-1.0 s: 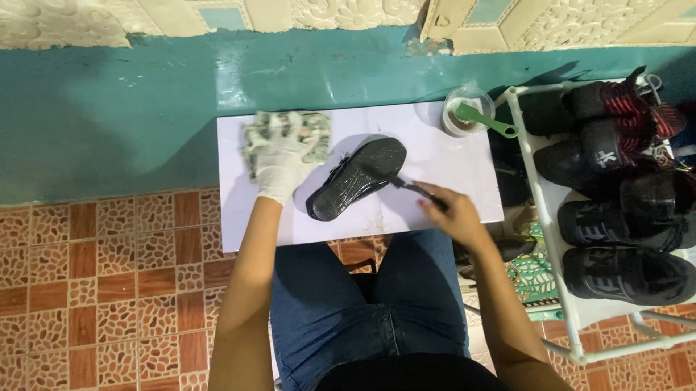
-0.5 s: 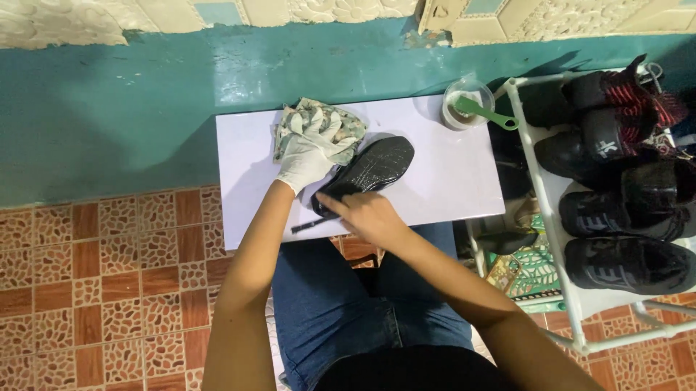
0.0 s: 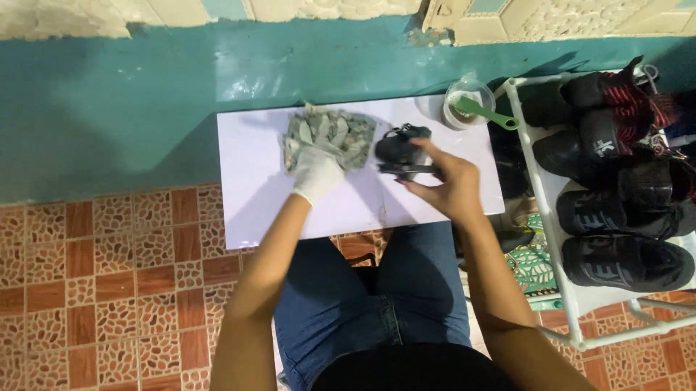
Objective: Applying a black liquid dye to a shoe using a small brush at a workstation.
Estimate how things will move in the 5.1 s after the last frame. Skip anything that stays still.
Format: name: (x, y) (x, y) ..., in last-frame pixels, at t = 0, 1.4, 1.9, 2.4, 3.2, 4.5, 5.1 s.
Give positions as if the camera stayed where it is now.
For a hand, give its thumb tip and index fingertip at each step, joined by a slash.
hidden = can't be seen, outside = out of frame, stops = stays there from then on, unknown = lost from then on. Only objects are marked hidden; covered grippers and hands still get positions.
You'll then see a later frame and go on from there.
green floral cloth: (327, 138) (390, 151) (431, 211) (357, 190) (246, 158) (272, 161) (272, 161)
black strapped shoe: (405, 150) (514, 189) (514, 197) (469, 199) (494, 177) (371, 183) (358, 176)
small black brush: (413, 169) (571, 223) (610, 224) (544, 244) (552, 230) (366, 245) (374, 207)
left hand: (364, 158)/(356, 139) (404, 160)/(400, 142) (437, 188)/(450, 166) (419, 215)/(433, 201) (287, 171)/(281, 170) (332, 188)/(345, 179) (304, 185)/(323, 180)
right hand: (399, 186)/(407, 142) (516, 209)/(550, 174) (496, 212)/(534, 179) (462, 216)/(500, 179) (488, 189)/(540, 166) (367, 225)/(367, 199) (385, 221)/(369, 200)

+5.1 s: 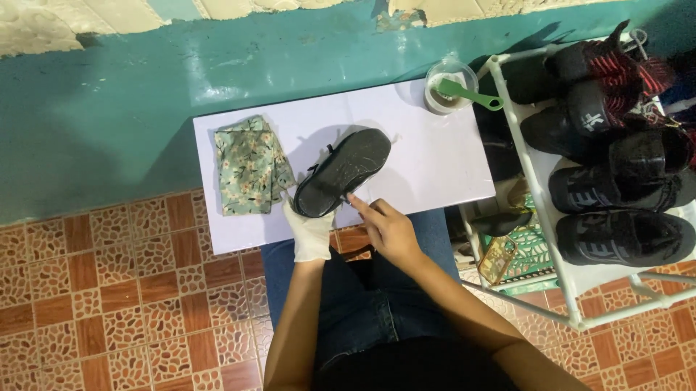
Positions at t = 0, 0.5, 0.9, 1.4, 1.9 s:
small black brush: (357, 204) (368, 189) (365, 184) (361, 198) (370, 199)
right hand: (370, 218)/(351, 198) (380, 204)/(363, 187) (381, 202)/(365, 187) (377, 204)/(361, 192) (377, 203)/(360, 190)

